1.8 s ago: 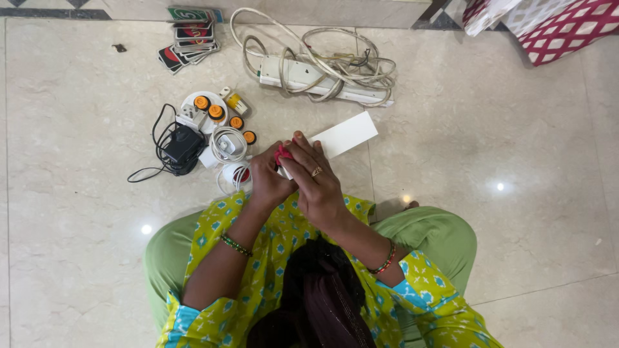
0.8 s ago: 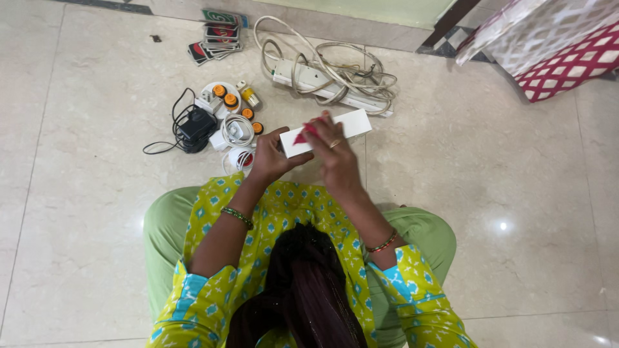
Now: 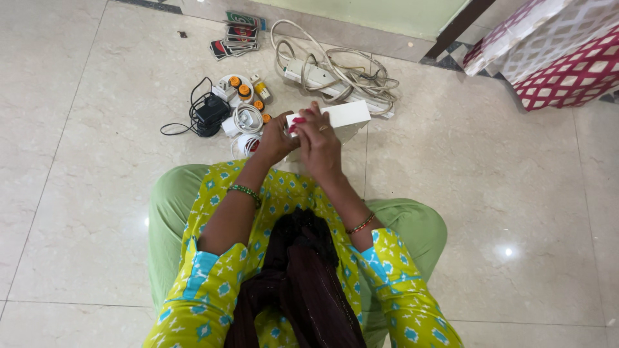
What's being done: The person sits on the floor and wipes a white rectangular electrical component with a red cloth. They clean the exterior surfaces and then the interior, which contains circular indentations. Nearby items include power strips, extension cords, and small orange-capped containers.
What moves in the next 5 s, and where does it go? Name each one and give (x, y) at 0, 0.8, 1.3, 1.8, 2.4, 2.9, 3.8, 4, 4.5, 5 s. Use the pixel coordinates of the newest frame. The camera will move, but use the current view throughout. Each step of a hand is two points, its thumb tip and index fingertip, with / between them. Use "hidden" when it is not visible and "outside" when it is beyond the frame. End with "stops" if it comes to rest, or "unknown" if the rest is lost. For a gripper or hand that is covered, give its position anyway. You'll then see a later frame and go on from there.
white plastic electrical box: (331, 118) (326, 124) (326, 118) (318, 120) (332, 128) (329, 127) stops
red cloth: (297, 124) (357, 110) (321, 104) (348, 101) (316, 120) (295, 129) (282, 120) (298, 129) (323, 124) (334, 116)
left hand: (305, 140)/(300, 121) (310, 150)/(299, 117) (316, 133)/(310, 113) (313, 144)/(295, 120) (301, 153)/(292, 135) (305, 144)/(292, 117) (291, 133)/(288, 126) (305, 143)/(290, 129) (305, 147)/(290, 136) (304, 149)/(292, 139)
right hand: (299, 128)/(298, 125) (360, 111)/(356, 107) (322, 119)/(318, 105) (353, 103)/(348, 96) (328, 128)/(316, 112) (306, 132)/(295, 111) (281, 135)/(279, 124) (302, 131)/(297, 125) (329, 127)/(321, 108) (337, 116)/(329, 105)

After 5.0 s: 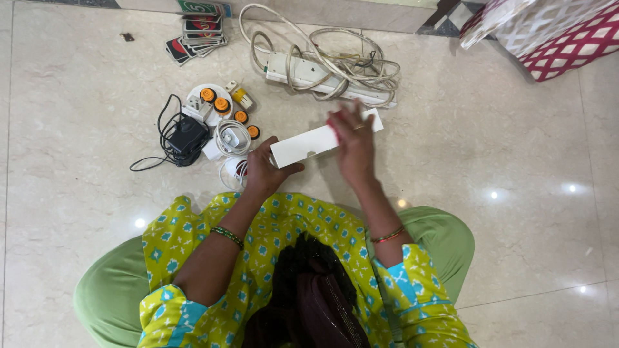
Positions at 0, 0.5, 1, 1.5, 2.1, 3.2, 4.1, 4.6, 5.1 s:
red cloth: (334, 128) (276, 156) (360, 122) (337, 128) (307, 137) (280, 151) (307, 135) (320, 127) (378, 108)
left hand: (302, 168)/(285, 157) (294, 161)/(288, 148) (300, 167)/(287, 154) (298, 167)/(285, 149) (298, 166)/(286, 151) (297, 166)/(284, 149) (289, 157)/(296, 143) (290, 158)/(296, 145) (291, 163)/(298, 148)
right hand: (338, 126)/(327, 115) (291, 161)/(276, 143) (366, 122)/(360, 103) (310, 148)/(290, 129) (325, 144)/(309, 117) (299, 158)/(281, 137) (314, 148)/(301, 126) (338, 140)/(326, 113) (385, 109)/(378, 99)

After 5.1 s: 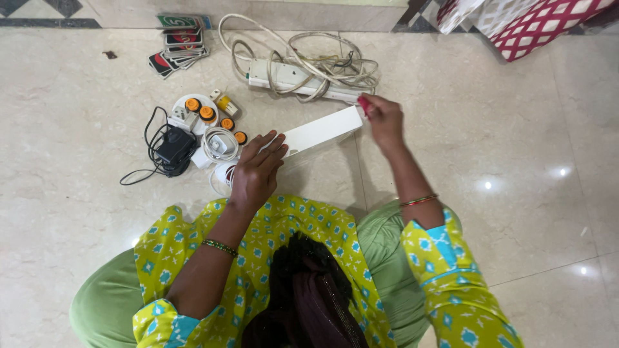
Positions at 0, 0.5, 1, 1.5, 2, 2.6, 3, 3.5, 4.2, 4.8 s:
red cloth: (364, 104) (352, 142) (367, 94) (316, 123) (289, 130) (304, 128) (305, 125) (333, 113) (310, 132) (278, 139)
left hand: (280, 162)/(286, 147) (297, 171)/(283, 131) (291, 160)/(279, 132) (286, 171)/(272, 145) (294, 166)/(266, 127) (294, 156)/(262, 116) (293, 155)/(263, 116) (293, 155)/(269, 118) (294, 155)/(267, 118) (285, 150)/(268, 117)
right hand: (370, 105)/(363, 95) (353, 123)/(346, 121) (370, 95)/(358, 90) (331, 126)/(314, 119) (303, 133)/(288, 121) (324, 136)/(302, 116) (313, 132)/(304, 111) (349, 127)/(331, 99) (329, 141)/(308, 121) (283, 157)/(275, 141)

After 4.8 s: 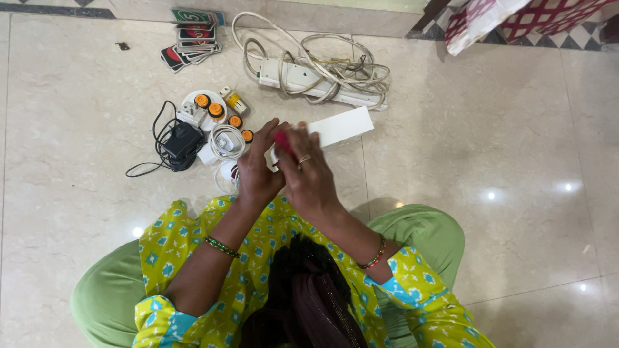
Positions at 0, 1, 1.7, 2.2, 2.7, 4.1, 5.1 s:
white plastic electrical box: (324, 132) (328, 133) (307, 129) (322, 119) (318, 135) (311, 132) (311, 130)
red cloth: (283, 142) (288, 135) (390, 114) (392, 100) (369, 100) (350, 113) (338, 142)
left hand: (290, 153)/(274, 119) (299, 159)/(272, 120) (273, 147)/(264, 116) (268, 154)/(253, 117) (284, 154)/(267, 134) (281, 154)/(261, 133) (281, 153)/(261, 133)
right hand: (288, 160)/(280, 144) (302, 150)/(287, 145) (398, 108)/(393, 103) (403, 105)/(398, 101) (379, 98)/(375, 92) (360, 122)/(350, 101) (327, 140)/(325, 139)

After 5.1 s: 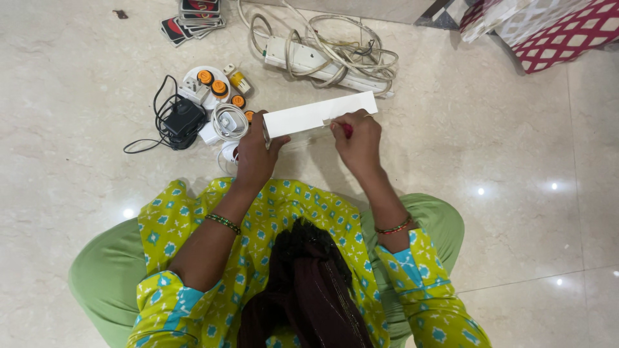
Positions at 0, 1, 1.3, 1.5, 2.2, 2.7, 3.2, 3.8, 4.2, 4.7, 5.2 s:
white plastic electrical box: (320, 115) (317, 115) (322, 113) (322, 112) (317, 114) (323, 112) (318, 113) (320, 114) (329, 117) (302, 85) (305, 98)
red cloth: (346, 130) (330, 91) (267, 113) (275, 115) (351, 108) (286, 124) (359, 105) (340, 113) (378, 142) (383, 108) (347, 106)
left hand: (288, 138)/(269, 116) (287, 136)/(269, 115) (280, 139)/(267, 115) (287, 139)/(266, 118) (286, 137)/(268, 117) (279, 143)/(267, 117) (289, 137)/(270, 116) (289, 138)/(270, 117) (290, 141)/(283, 116) (246, 107)/(266, 104) (264, 118)/(267, 110)
right hand: (335, 126)/(334, 126) (325, 109)/(348, 85) (284, 138)/(276, 112) (304, 132)/(282, 116) (358, 105)/(354, 100) (301, 135)/(284, 124) (368, 103)/(364, 86) (353, 106)/(348, 83) (397, 102)/(379, 109) (365, 117)/(376, 98) (351, 126)/(354, 103)

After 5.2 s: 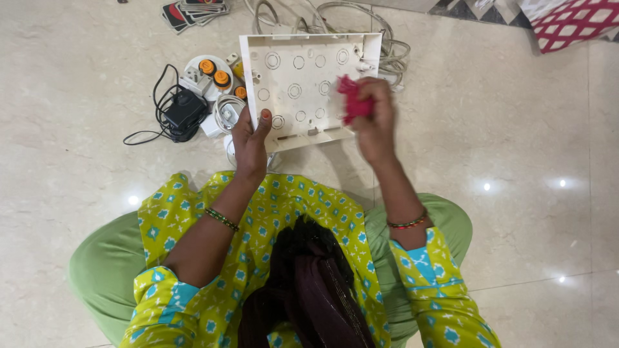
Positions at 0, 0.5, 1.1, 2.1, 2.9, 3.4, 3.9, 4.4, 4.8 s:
white plastic electrical box: (309, 89) (322, 97) (321, 102) (334, 107) (324, 94) (335, 103) (326, 97) (329, 102) (331, 106)
red cloth: (354, 99) (308, 131) (361, 82) (364, 97) (344, 124) (333, 130) (323, 136) (330, 145) (301, 147)
left hand: (267, 110)/(270, 102) (281, 118)/(280, 119) (282, 118)/(283, 118) (293, 127)/(289, 125) (274, 118)/(277, 114) (291, 129)/(288, 124) (279, 119)/(278, 118) (295, 129)/(281, 123) (292, 128)/(283, 125)
right hand: (357, 119)/(361, 96) (313, 136)/(315, 127) (362, 96)/(369, 84) (354, 126)/(354, 106) (342, 132)/(340, 125) (291, 149)/(287, 143) (326, 140)/(318, 132) (331, 143)/(336, 143) (305, 146)/(295, 141)

